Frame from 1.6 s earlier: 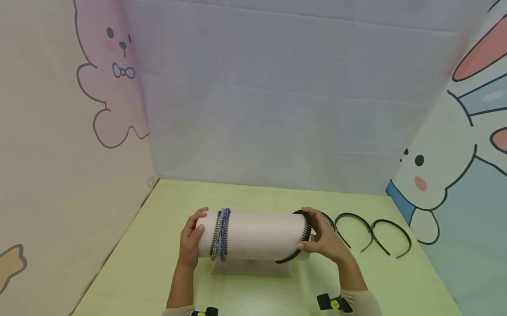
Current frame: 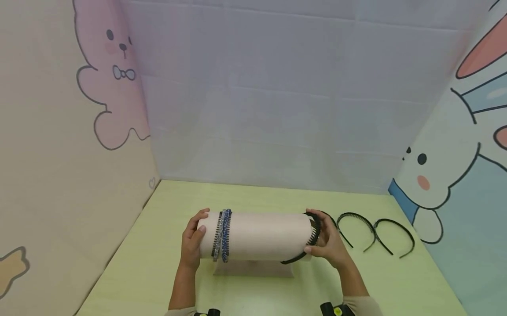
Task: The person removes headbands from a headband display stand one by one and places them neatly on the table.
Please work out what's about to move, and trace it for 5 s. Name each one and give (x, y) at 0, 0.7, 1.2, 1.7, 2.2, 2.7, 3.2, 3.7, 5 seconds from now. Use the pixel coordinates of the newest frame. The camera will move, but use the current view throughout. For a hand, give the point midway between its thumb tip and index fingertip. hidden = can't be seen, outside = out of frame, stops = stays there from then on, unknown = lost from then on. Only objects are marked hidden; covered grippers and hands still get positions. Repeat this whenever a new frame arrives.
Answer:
black toothed headband: (313, 238) (313, 238) (317, 239) (318, 242) (319, 245) (321, 256) (330, 263) (330, 268) (323, 267)
right hand: (307, 229) (307, 229) (311, 231) (314, 232) (318, 233) (329, 235) (335, 244) (330, 251) (323, 260)

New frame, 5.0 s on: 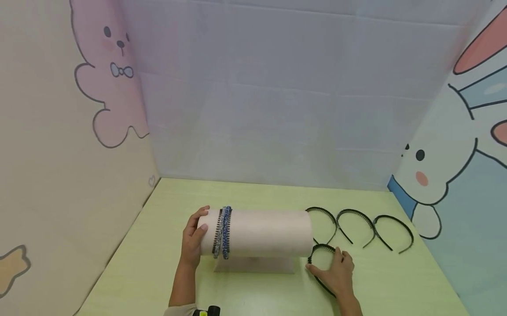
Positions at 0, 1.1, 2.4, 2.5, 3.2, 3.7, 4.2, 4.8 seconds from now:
right hand: (323, 257) (323, 250) (331, 222) (328, 219) (299, 209) (278, 208) (253, 210) (229, 212)

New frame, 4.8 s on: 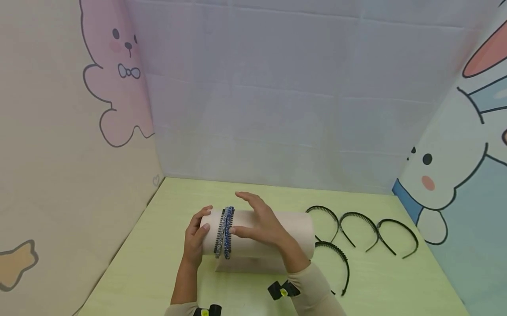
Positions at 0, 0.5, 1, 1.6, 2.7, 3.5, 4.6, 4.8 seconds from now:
dark blue rhinestone headband: (229, 233) (229, 233) (228, 231) (232, 232) (256, 232) (263, 234) (281, 234) (283, 233)
right hand: (231, 211) (225, 218) (223, 226) (225, 227) (247, 229) (252, 232) (269, 231) (272, 230)

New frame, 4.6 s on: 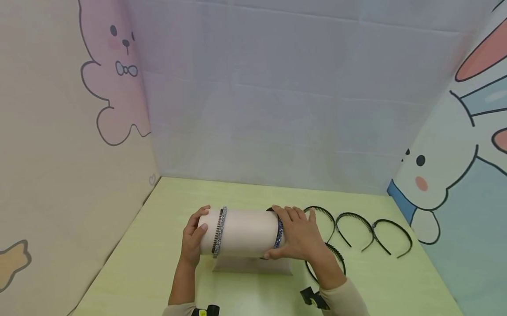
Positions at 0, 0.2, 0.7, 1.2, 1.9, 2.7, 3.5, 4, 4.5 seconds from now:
dark blue rhinestone headband: (280, 233) (281, 232) (284, 233) (293, 233) (298, 232) (303, 233) (309, 234) (315, 235) (321, 238)
right hand: (268, 230) (270, 230) (275, 232) (282, 231) (289, 229) (295, 225) (299, 227) (305, 227) (313, 229)

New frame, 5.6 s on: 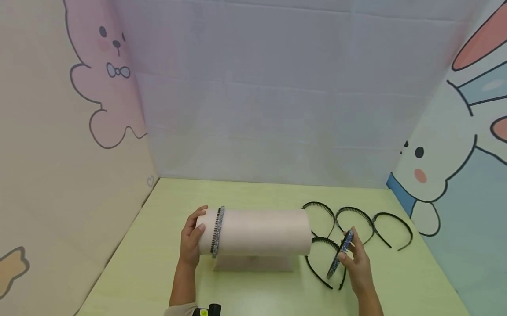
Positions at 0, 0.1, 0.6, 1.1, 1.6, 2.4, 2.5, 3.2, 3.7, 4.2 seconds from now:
dark blue rhinestone headband: (341, 251) (343, 254) (354, 259) (365, 259) (369, 265) (366, 266) (366, 265) (364, 260) stops
right hand: (345, 239) (346, 240) (357, 246) (366, 251) (370, 255) (361, 254) (361, 253) (361, 247) (360, 247) (368, 249)

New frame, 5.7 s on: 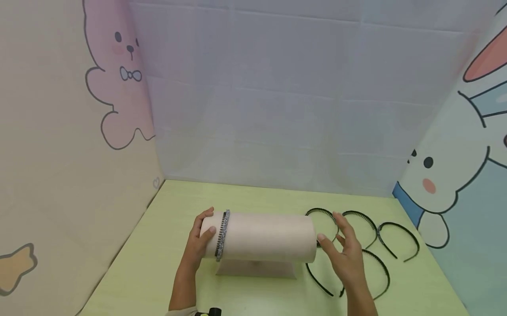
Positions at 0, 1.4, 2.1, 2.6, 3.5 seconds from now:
right hand: (325, 224) (249, 214) (222, 217) (219, 224) (217, 230)

